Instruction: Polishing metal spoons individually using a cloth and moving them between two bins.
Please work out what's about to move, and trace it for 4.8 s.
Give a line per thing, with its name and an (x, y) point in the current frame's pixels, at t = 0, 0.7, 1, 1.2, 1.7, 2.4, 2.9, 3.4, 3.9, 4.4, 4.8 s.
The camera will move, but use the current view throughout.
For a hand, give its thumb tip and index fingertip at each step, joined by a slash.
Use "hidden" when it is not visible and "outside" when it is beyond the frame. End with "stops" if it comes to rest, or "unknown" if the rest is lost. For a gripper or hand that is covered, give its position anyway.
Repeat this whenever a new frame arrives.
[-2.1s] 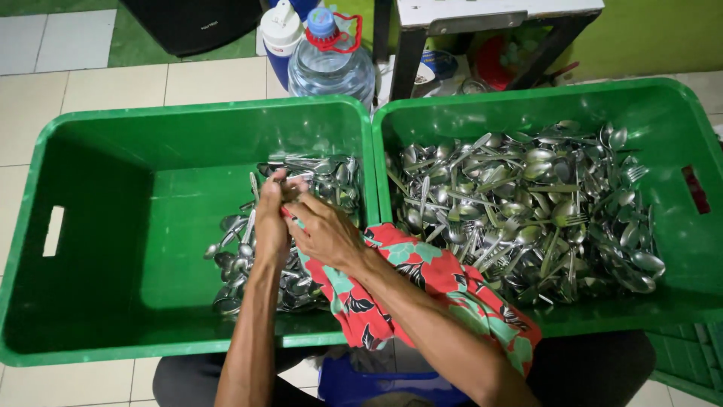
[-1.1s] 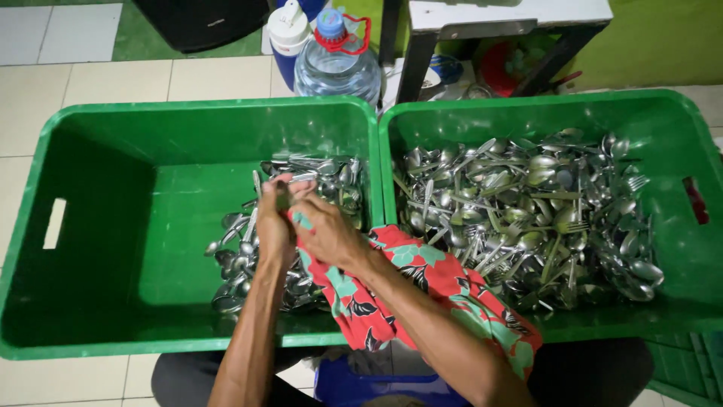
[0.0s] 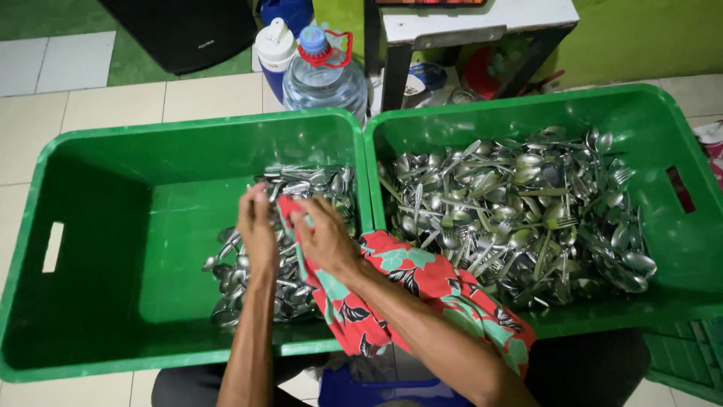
red floral cloth: (404, 292) (414, 295) (412, 297) (412, 296) (415, 301) (407, 297) stops
metal spoon: (275, 213) (234, 200) hidden hidden hidden hidden hidden hidden hidden hidden hidden
metal spoon: hidden hidden hidden hidden hidden hidden (276, 198) (276, 197) (241, 208) (289, 230) (303, 227)
left hand: (262, 192)/(265, 183) (191, 184)/(206, 190) (298, 155)/(303, 151) (269, 209)/(270, 207) (273, 203)/(269, 207) (245, 178)/(247, 177) (265, 188)/(267, 190) (254, 189)/(261, 191) (194, 196)/(197, 195) (255, 192)/(261, 196) (269, 192)/(271, 195)
right hand: (294, 217)/(289, 208) (302, 294)/(308, 294) (292, 287)/(291, 287) (286, 283)/(283, 283) (286, 302)/(295, 298) (293, 250)/(288, 241) (289, 203)/(283, 191) (292, 215)/(287, 210) (306, 213)/(306, 206) (319, 204)/(320, 205) (292, 217)/(301, 210)

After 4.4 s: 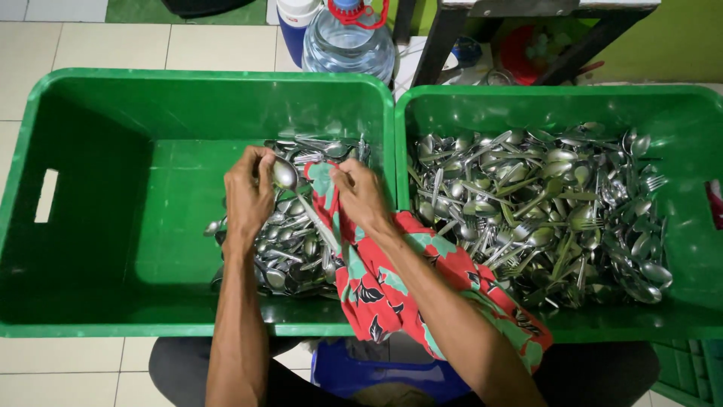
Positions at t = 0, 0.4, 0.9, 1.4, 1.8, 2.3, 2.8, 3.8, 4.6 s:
metal spoon: (303, 201) (317, 199) (288, 186) (303, 186) (299, 178) (280, 172) (301, 171) (310, 183) (335, 187)
left hand: (271, 157)/(276, 161) (285, 158)/(286, 161) (254, 155)/(256, 159) (270, 151)/(275, 155) (262, 154)/(256, 146) (286, 179)/(300, 176) (292, 189)/(307, 201) (299, 200)/(315, 209) (322, 210)/(328, 205)
right hand: (335, 176)/(336, 177) (308, 188)/(316, 180) (303, 209)/(310, 219) (310, 204)/(307, 213) (313, 201)/(317, 214) (316, 207)/(314, 207) (337, 173)/(332, 159) (367, 152)/(363, 145) (349, 151)/(350, 147)

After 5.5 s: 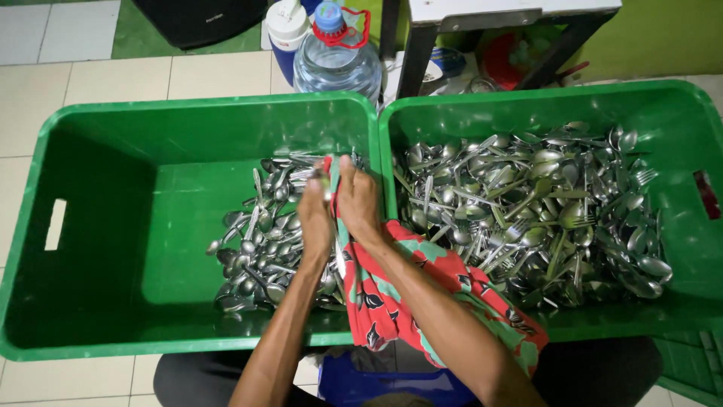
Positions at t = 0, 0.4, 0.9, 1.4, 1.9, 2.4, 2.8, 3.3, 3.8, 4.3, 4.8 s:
metal spoon: (329, 209) (305, 203) (260, 217) (301, 209) (249, 235) (234, 184) hidden hidden hidden hidden hidden
metal spoon: hidden hidden hidden hidden hidden hidden hidden hidden (276, 186) (285, 189) (292, 196)
left hand: (315, 176)/(320, 160) (276, 180)/(293, 165) (213, 177)/(224, 175) (310, 193)/(312, 170) (207, 207)/(205, 208) (197, 189)/(179, 185) (330, 212)/(324, 211) (305, 172)/(303, 170) (261, 174)/(268, 194) (264, 170)/(267, 182) (272, 167)/(281, 185)
right hand: (348, 161)/(338, 191) (299, 209)/(286, 196) (285, 246)/(291, 235) (313, 193)/(309, 178) (288, 267)/(282, 255) (301, 271)/(302, 258) (301, 281)/(305, 277) (302, 269)/(300, 272) (315, 197)/(309, 173) (298, 198)/(305, 201) (296, 202)/(311, 216)

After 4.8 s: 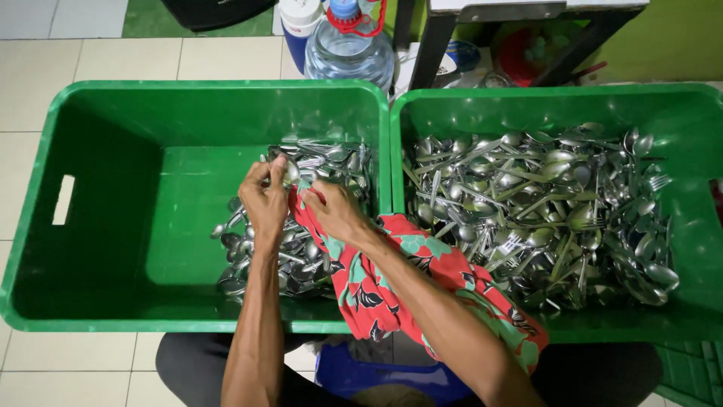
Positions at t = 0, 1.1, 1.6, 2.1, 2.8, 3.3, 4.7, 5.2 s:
metal spoon: (300, 188) (293, 192) (285, 184) (245, 163) (331, 189) (327, 195) (322, 183) (336, 185)
left hand: (281, 157)/(289, 176) (275, 164)/(282, 187) (255, 164)/(272, 177) (256, 172)/(269, 165) (322, 198)/(338, 219) (317, 198)/(330, 221) (310, 199)/(319, 194) (326, 192)/(326, 188)
right hand: (304, 194)/(318, 209) (306, 219)/(313, 227) (308, 215)/(309, 221) (318, 203)/(319, 196) (347, 158)/(346, 152) (328, 180)/(326, 174) (366, 148)/(361, 136) (337, 172)/(340, 167)

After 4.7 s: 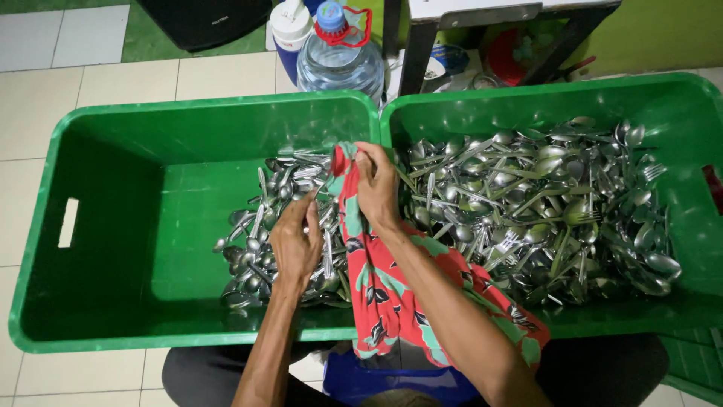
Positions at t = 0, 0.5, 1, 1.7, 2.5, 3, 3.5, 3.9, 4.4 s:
metal spoon: (320, 190) (333, 191) (312, 219) (270, 209) (299, 184) (324, 195) (332, 198) (347, 185) (314, 201)
left hand: (308, 206)/(317, 200) (323, 198)/(323, 195) (281, 165)/(308, 170) (229, 176)/(242, 164) (293, 192)/(310, 194) (316, 204)/(328, 223) (324, 208)/(333, 214) (339, 205)/(342, 190) (277, 164)/(299, 152)
right hand: (361, 155)/(356, 143) (335, 179)/(338, 174) (342, 170)/(338, 169) (287, 236)/(284, 221) (334, 184)/(327, 167) (344, 164)/(345, 156) (353, 163)/(349, 153) (349, 172)/(349, 182) (338, 180)/(326, 202)

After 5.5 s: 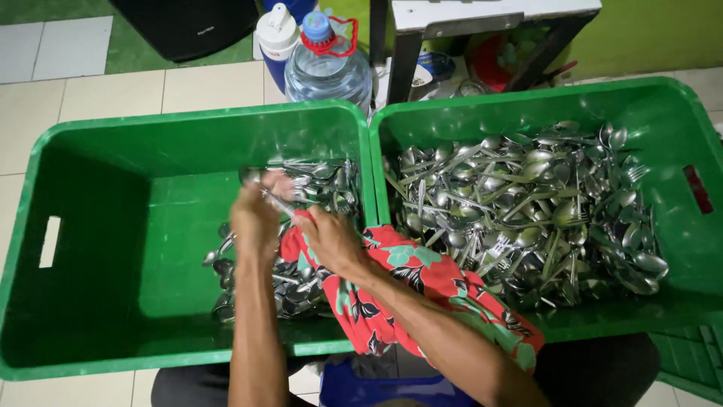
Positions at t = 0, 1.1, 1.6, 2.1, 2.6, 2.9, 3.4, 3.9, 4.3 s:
metal spoon: (278, 203) (317, 194) (313, 230) (280, 221) (336, 229) (327, 235) (313, 223) (296, 211) (252, 219)
left hand: (251, 178)/(267, 175) (309, 191)/(297, 182) (284, 175)/(311, 167) (235, 176)/(263, 161) (312, 183)/(335, 194) (306, 187)/(324, 190) (296, 183)/(314, 167) (271, 177)/(286, 166) (215, 192)/(233, 197)
right hand: (298, 223)/(310, 230) (311, 194)/(329, 213) (311, 188)/(307, 177) (299, 223)/(296, 232) (329, 183)/(322, 173) (359, 166)/(348, 161) (316, 210)/(307, 194) (302, 223)/(304, 217) (317, 198)/(317, 204)

